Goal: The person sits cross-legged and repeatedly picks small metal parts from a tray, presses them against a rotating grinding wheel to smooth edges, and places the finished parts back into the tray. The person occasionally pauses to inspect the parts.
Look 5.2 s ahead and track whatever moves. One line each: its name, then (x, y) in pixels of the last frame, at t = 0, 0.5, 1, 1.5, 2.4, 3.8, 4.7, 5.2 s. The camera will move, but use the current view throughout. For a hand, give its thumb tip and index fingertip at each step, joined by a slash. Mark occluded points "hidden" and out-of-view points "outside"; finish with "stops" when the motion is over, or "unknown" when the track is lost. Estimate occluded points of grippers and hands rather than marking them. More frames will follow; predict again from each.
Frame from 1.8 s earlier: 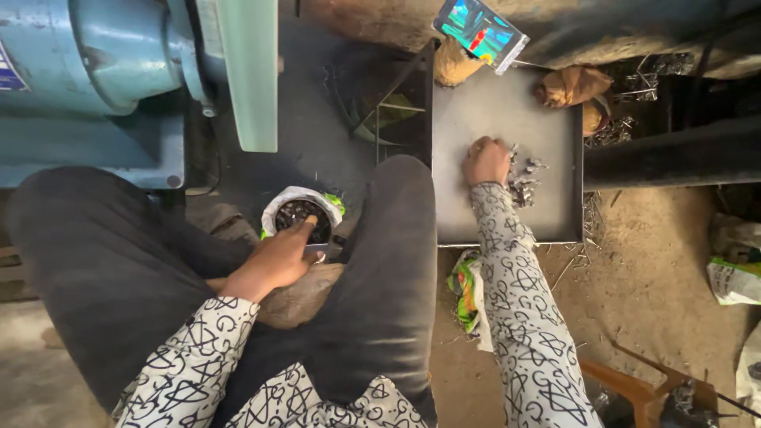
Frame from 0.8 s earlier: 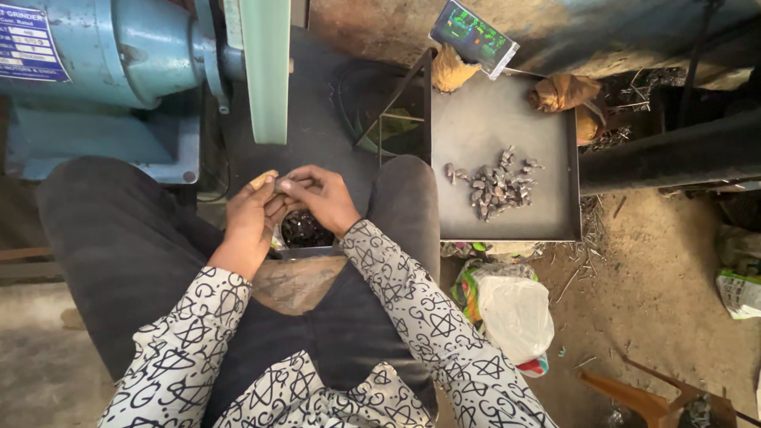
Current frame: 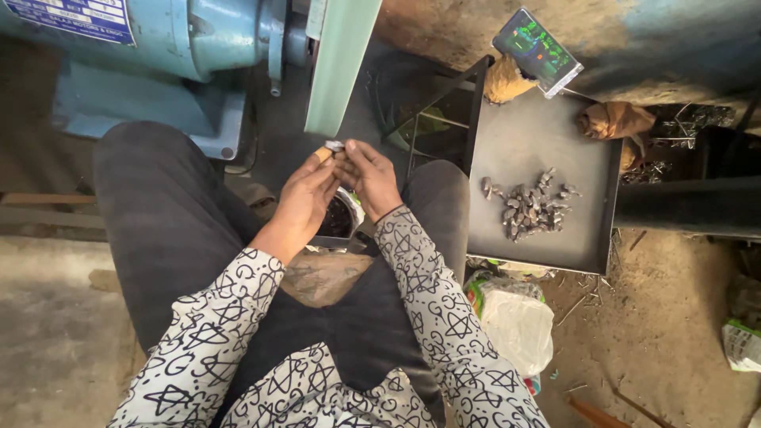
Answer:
small metal part: (486, 187) (486, 187) (407, 178) (314, 169) (333, 153) hidden hidden hidden
small metal part: hidden hidden hidden hidden hidden (383, 152) (336, 149) (337, 146)
left hand: (329, 163)/(337, 148) (341, 185)/(347, 159) (352, 239)/(351, 208) (307, 165)/(311, 160) (327, 166)/(335, 154) (346, 186)/(353, 172) (333, 168)/(340, 151) (350, 181)/(345, 143)
right hand: (352, 142)/(340, 140) (363, 151)/(354, 150) (480, 167)/(487, 162) (321, 169)/(323, 170) (350, 149)/(339, 149) (396, 161)/(393, 175) (353, 148)/(340, 147) (352, 143)/(340, 140)

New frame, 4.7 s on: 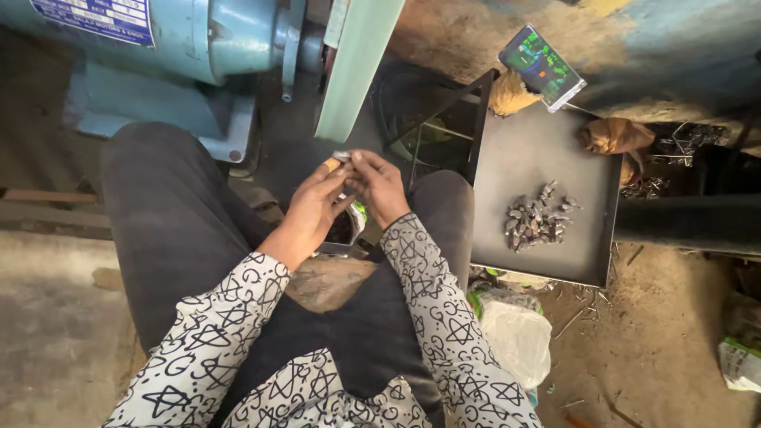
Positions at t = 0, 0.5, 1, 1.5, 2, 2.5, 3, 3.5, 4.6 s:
small metal part: hidden hidden hidden hidden (337, 169) (321, 176) (340, 156) (343, 152) hidden
left hand: (339, 174)/(346, 158) (356, 187)/(351, 150) (394, 312)/(409, 252) (366, 275)/(376, 238) (332, 174)/(341, 163) (317, 164)/(324, 167) (335, 169)/(342, 155) (355, 186)/(351, 148) (339, 176)/(341, 157)
right hand: (358, 155)/(346, 154) (357, 150)/(345, 147) (564, 174)/(603, 180) (507, 178)/(510, 171) (338, 167)/(345, 168) (327, 187)/(324, 175) (356, 153)/(344, 152) (358, 149)/(344, 145) (363, 156)/(361, 172)

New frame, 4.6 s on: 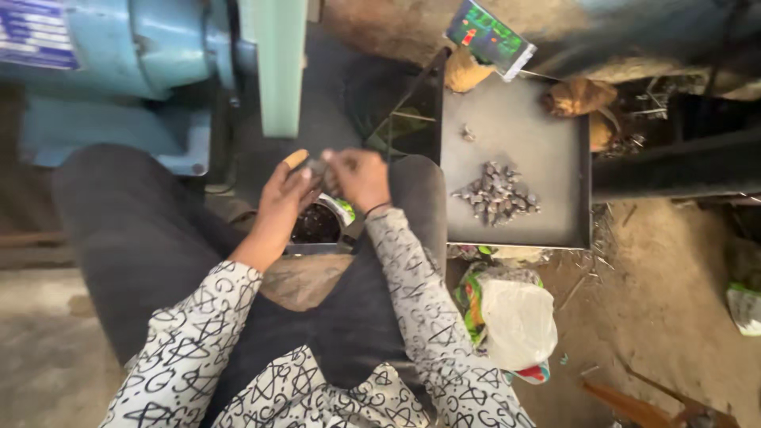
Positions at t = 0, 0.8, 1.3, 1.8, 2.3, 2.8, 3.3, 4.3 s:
small metal part: (316, 168) (302, 169) (306, 151) hidden hidden hidden hidden hidden
small metal part: (467, 133) (467, 133) (467, 133) (467, 133) (330, 168) (297, 177) (304, 151) (365, 255)
left hand: (307, 176)/(308, 157) (287, 172)/(296, 168) (314, 173)/(316, 147) (336, 235)/(334, 211) (321, 195)/(321, 176) (286, 165)/(296, 160) (307, 168)/(312, 152) (372, 359)/(358, 234)
right hand: (329, 153)/(330, 169) (317, 161)/(310, 163) (325, 142)/(314, 147) (425, 139)/(431, 141) (334, 158)/(342, 164) (309, 173)/(301, 172) (325, 145)/(311, 147) (392, 258)/(393, 239)

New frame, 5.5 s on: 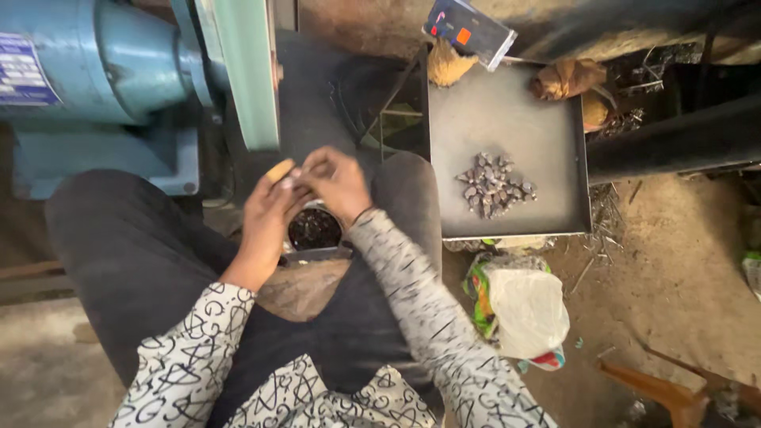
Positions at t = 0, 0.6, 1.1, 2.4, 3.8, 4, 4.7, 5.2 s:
small metal part: (295, 175) (292, 172) (293, 158) hidden hidden hidden hidden hidden
small metal part: hidden hidden hidden hidden hidden hidden (335, 160) (284, 190)
left hand: (287, 185)/(291, 168) (284, 178)/(296, 168) (301, 179)/(304, 155) (261, 182)/(273, 176) (325, 253)/(320, 217) (331, 265)/(330, 227) (311, 186)/(318, 172) (271, 173)/(287, 169)
right hand: (298, 172)/(305, 168) (305, 166)/(297, 166) (309, 150)/(297, 153) (282, 183)/(280, 170) (417, 144)/(430, 133) (480, 155)/(483, 142) (359, 150)/(350, 147) (291, 193)/(284, 186)

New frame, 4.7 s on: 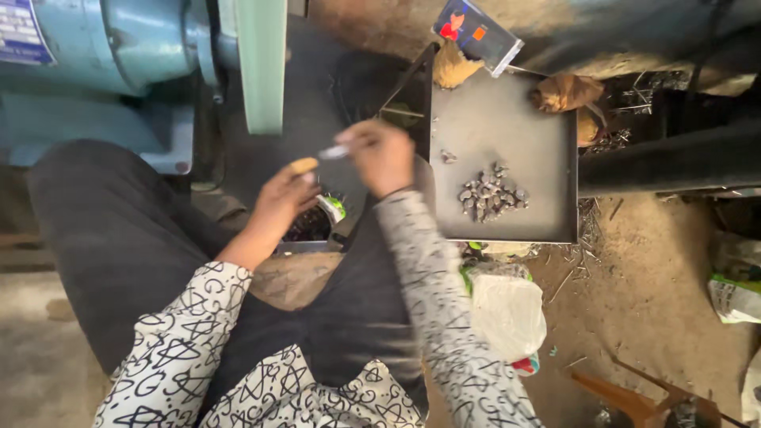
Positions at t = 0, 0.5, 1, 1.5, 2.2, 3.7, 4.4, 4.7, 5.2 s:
small metal part: (334, 152) (279, 178) (293, 147) (307, 167) hidden hidden hidden hidden hidden
small metal part: hidden hidden hidden hidden (378, 125) (293, 148) hidden hidden hidden
small metal part: (448, 156) (448, 156) (448, 156) (448, 156) (448, 156) (448, 156) (393, 146) (290, 179) (289, 161)
left hand: (307, 176)/(315, 163) (267, 160)/(284, 157) (297, 172)/(301, 148) (315, 202)/(315, 180) (330, 196)/(337, 178) (306, 177)/(303, 144) (332, 215)/(333, 197) (283, 175)/(289, 167) (283, 165)/(296, 157)
right hand: (359, 144)/(350, 140) (287, 181)/(280, 174) (311, 143)/(299, 144) (340, 154)/(335, 152) (382, 130)/(377, 124) (308, 139)/(297, 141) (393, 141)/(401, 136) (291, 165)/(297, 181) (309, 155)/(299, 155)

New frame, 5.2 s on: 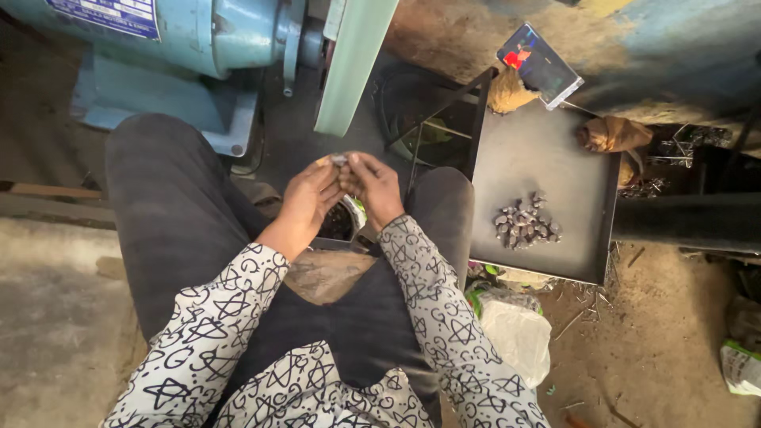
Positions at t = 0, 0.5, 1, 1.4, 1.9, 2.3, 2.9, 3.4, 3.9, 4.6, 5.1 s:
small metal part: hidden hidden hidden hidden hidden (327, 171) (330, 169) (342, 147) (350, 172) hidden hidden
small metal part: hidden hidden hidden hidden hidden hidden hidden hidden hidden (346, 174) (333, 161)
pile of small metal parts: (526, 222) (526, 222) (526, 222) (524, 210) (528, 183) stops
left hand: (329, 162)/(342, 157) (349, 169)/(352, 146) (354, 229)/(347, 190) (352, 247)/(348, 206) (349, 234)/(348, 204) (322, 169)/(325, 163) (318, 164)/(324, 165) (342, 171)/(348, 147) (353, 201)/(357, 181) (332, 176)/(341, 171) (318, 159)/(331, 160)
right hand: (354, 157)/(344, 154) (360, 142)/(346, 141) (431, 186)/(454, 171) (489, 214)/(544, 213) (508, 178)/(511, 175) (333, 160)/(332, 173) (341, 169)/(335, 164) (360, 143)/(349, 144) (382, 162)/(382, 160) (355, 168)/(353, 167) (345, 160)/(336, 158)

